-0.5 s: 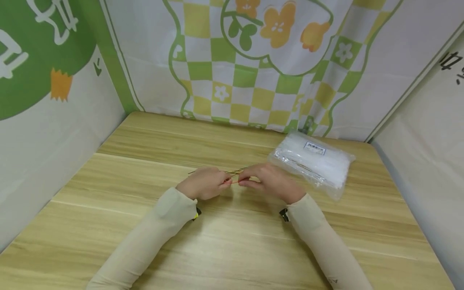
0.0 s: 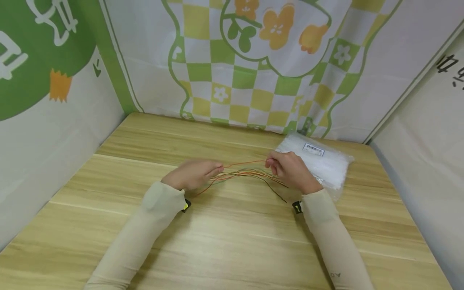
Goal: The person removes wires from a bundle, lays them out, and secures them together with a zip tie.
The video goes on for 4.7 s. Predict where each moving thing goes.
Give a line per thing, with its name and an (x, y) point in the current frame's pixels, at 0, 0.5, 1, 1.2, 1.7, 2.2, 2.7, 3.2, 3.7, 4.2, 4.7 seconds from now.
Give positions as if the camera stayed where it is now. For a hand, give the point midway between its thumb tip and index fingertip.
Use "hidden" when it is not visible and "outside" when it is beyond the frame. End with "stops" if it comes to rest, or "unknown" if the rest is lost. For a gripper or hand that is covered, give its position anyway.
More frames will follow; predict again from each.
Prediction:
red wire: (244, 163) (244, 163) (241, 160) (242, 162) (241, 161) (240, 160) (247, 157) (254, 159) (252, 164) (252, 170) (257, 186)
yellow wire: hidden hidden hidden hidden hidden hidden (204, 157) (219, 172) (213, 167) (211, 172) (205, 165)
left hand: (214, 173) (213, 165) (201, 166) (201, 166) (195, 166) (183, 163) (205, 163) (223, 175) (210, 169) (203, 174) (201, 170)
right hand: (261, 164) (267, 166) (267, 164) (268, 163) (272, 164) (280, 163) (277, 161) (267, 161) (269, 163) (268, 169) (271, 175)

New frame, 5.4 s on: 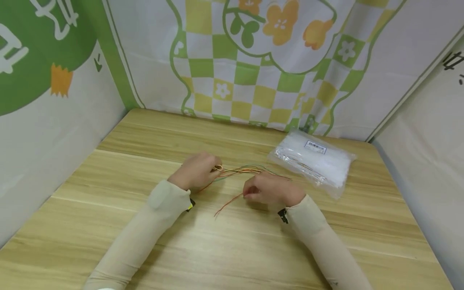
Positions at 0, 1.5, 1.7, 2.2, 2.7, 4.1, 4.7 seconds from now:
red wire: (244, 193) (242, 182) stops
yellow wire: (218, 168) (236, 174) (241, 172) (242, 173) (245, 170) (244, 161) (242, 162)
left hand: (211, 171) (225, 182) (225, 182) (223, 182) (216, 176) (197, 164) (187, 165)
right hand: (239, 195) (233, 177) (241, 176) (242, 178) (258, 170) (273, 164) (275, 166)

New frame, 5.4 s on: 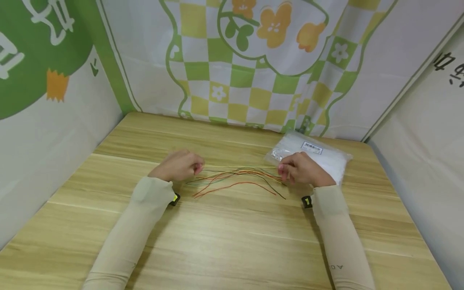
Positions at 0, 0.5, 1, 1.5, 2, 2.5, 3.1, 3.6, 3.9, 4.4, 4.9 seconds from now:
left hand: (187, 168) (183, 170) (177, 167) (202, 169) (217, 176) (227, 183) (226, 185) (224, 182) (221, 182) (221, 177) (196, 167)
right hand: (272, 171) (267, 176) (268, 175) (256, 172) (234, 182) (223, 178) (223, 180) (228, 179) (234, 181) (229, 173) (244, 172)

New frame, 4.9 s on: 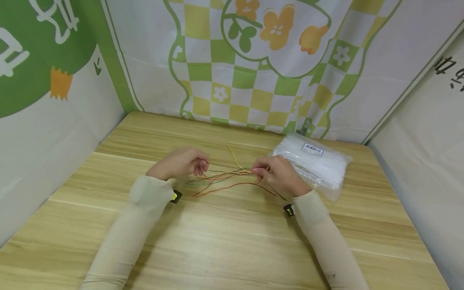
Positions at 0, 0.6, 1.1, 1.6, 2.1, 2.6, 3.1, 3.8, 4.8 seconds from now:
yellow wire: (240, 168) (240, 168) (240, 168) (240, 168) (240, 168) (240, 168) (240, 168) (240, 168) (257, 169)
brown wire: (230, 167) (234, 158) (233, 159) (233, 162) (235, 159) (236, 157) (238, 161) (244, 167) hidden
left hand: (197, 167) (199, 160) (198, 158) (188, 160) (186, 161) (183, 160) (189, 162) (207, 169) (228, 174)
right hand: (245, 173) (255, 163) (255, 165) (259, 168) (269, 164) (278, 161) (276, 166) (275, 173) (283, 163)

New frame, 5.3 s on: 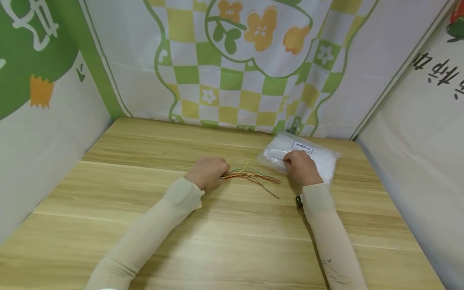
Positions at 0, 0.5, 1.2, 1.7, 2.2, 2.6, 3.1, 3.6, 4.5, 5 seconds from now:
white zip tie: hidden hidden hidden hidden hidden (272, 145) (265, 158) (252, 176) (241, 198) (235, 187)
right hand: (276, 161) (277, 163) (278, 163) (279, 163) (280, 156) (268, 151) (256, 158) (248, 176) (239, 203) (235, 194)

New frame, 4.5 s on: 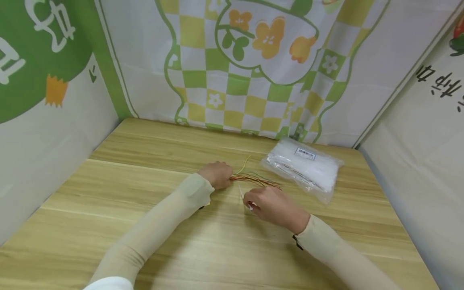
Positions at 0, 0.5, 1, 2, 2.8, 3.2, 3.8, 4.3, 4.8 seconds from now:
bundle of colored wires: (240, 177) (244, 176) (229, 178) stops
white zip tie: (244, 201) (239, 190) (229, 179) (228, 177) (228, 165) (229, 165) (230, 167) (237, 177) (239, 178)
left hand: (220, 182) (221, 179) (215, 165) (221, 162) (223, 164) (224, 165) (225, 164) (227, 165) (228, 166)
right hand: (243, 205) (238, 197) (232, 193) (227, 193) (224, 172) (225, 171) (224, 171) (226, 164) (227, 165)

